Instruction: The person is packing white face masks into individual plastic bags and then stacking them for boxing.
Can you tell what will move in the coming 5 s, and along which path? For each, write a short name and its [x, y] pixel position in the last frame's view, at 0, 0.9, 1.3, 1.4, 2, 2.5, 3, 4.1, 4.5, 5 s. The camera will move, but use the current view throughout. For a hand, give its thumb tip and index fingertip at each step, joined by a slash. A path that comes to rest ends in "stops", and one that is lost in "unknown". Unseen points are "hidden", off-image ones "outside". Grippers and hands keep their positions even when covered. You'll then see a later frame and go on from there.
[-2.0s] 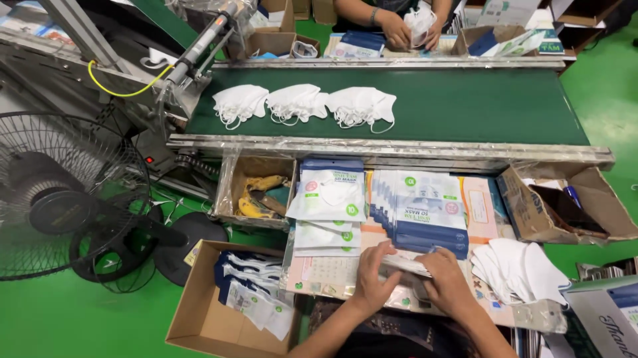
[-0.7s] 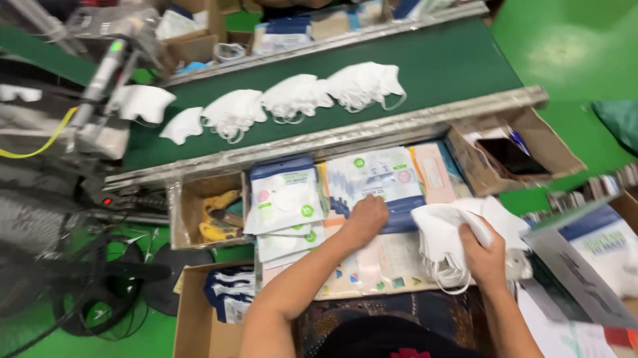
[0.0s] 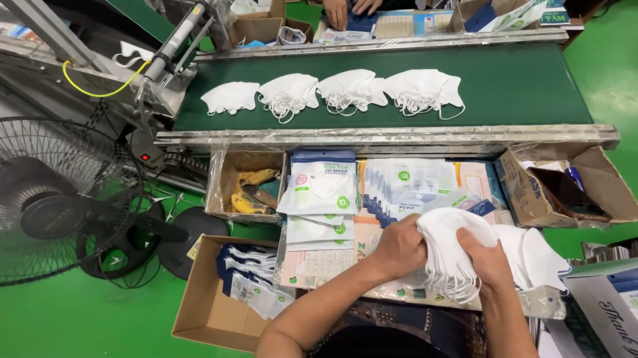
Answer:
stack of white face masks: [454, 247] [458, 259] [476, 269] [472, 274] hidden hidden hidden hidden hidden hidden
stack of white face masks: [424, 89] [424, 89] [424, 89] [424, 89] [424, 89] [424, 89] [424, 89] [492, 87] [454, 139] [412, 228]
white and blue plastic mask bag: [439, 204] [441, 188] [470, 205] [451, 221] [436, 211] [463, 256] [482, 265] [337, 165] [311, 168] [311, 168]
left hand: [428, 240]/[429, 235] [423, 250]/[417, 255] [416, 271]/[405, 250] [414, 265]/[407, 244] [435, 258]/[438, 239] [449, 283]/[432, 252] [434, 263]/[435, 253] [326, 154]/[299, 130] [404, 183]/[379, 138] [393, 236]/[397, 219]
right hand: [459, 233]/[454, 223] [464, 242]/[471, 227] [489, 233]/[497, 209] [476, 237]/[481, 213] [445, 278]/[437, 258] [478, 270]/[475, 259] [521, 251]/[514, 247] [484, 93]/[524, 75] [461, 162]/[473, 123] [425, 258]/[434, 212]

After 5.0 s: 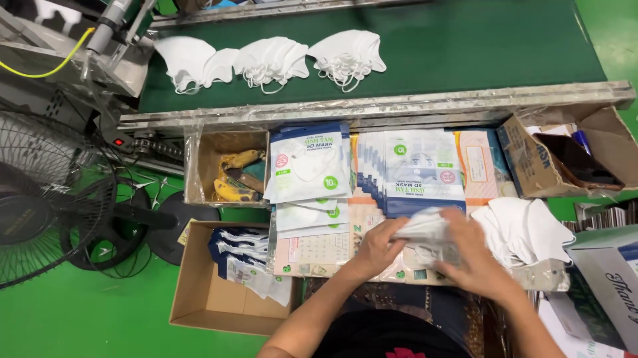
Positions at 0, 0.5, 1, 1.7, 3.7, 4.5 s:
stack of white face masks: [427, 232] [412, 238] [442, 254] [505, 233] hidden hidden
white and blue plastic mask bag: [424, 171] [424, 171] [424, 171] [422, 172] [368, 177] [492, 246]
left hand: [405, 239]/[408, 221] [410, 251]/[399, 221] [416, 229]/[421, 224] [399, 206]/[398, 197] [350, 234]/[350, 225] [436, 244]/[437, 234]
right hand: [442, 261]/[451, 211] [418, 248]/[418, 223] [451, 254]/[443, 220] [516, 226]/[518, 212] [415, 229]/[411, 216] [514, 256]/[551, 238]

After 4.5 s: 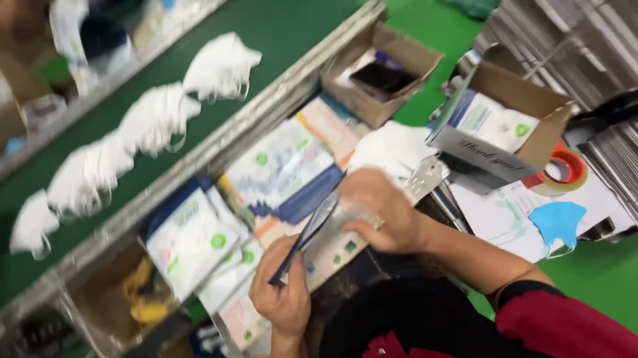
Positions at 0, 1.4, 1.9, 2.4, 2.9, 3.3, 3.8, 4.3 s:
bunch of filled mask bags: [211, 259] [239, 252] [277, 189] [312, 166] [466, 107] [457, 147] [460, 146] hidden
printed 'Thank you' cardboard box: [498, 127] [498, 127] [498, 127] [498, 127] [498, 127] [498, 127] [480, 93] [467, 106]
left hand: [298, 253]/[292, 246] [237, 287]/[145, 302] [183, 262]/[160, 268] [202, 260]/[147, 261] [249, 210]/[215, 193] [399, 154]/[385, 120] [425, 116]/[440, 110] [475, 164]/[470, 157]
right hand: [344, 223]/[347, 197] [267, 256]/[240, 226] [275, 228]/[252, 199] [327, 120]/[315, 92] [515, 103]/[512, 89] [463, 156]/[477, 140] [502, 188]/[508, 177] [481, 149]/[482, 138]

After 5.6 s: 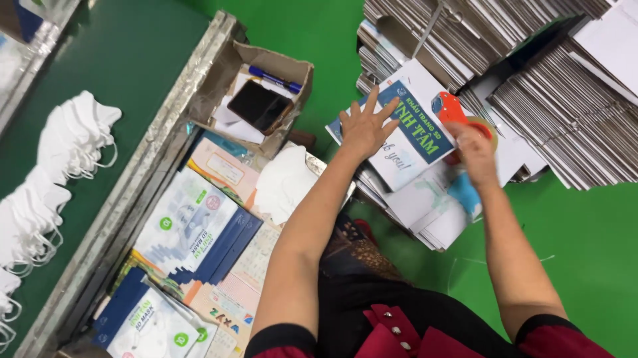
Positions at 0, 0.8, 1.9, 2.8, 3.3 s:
printed 'Thank you' cardboard box: [399, 134] [400, 142] [408, 144] [403, 131] [393, 95]
orange tape dispenser: [464, 127] [447, 128] [442, 149] [462, 238] [465, 223]
left hand: [397, 124]/[396, 98] [414, 123]/[400, 86] [402, 98]/[389, 90] [416, 87]/[411, 70] [419, 107]/[430, 82]
right hand: [451, 141]/[443, 128] [472, 149]/[459, 128] [450, 142]/[444, 147] [491, 251]/[488, 242] [476, 233]/[494, 229]

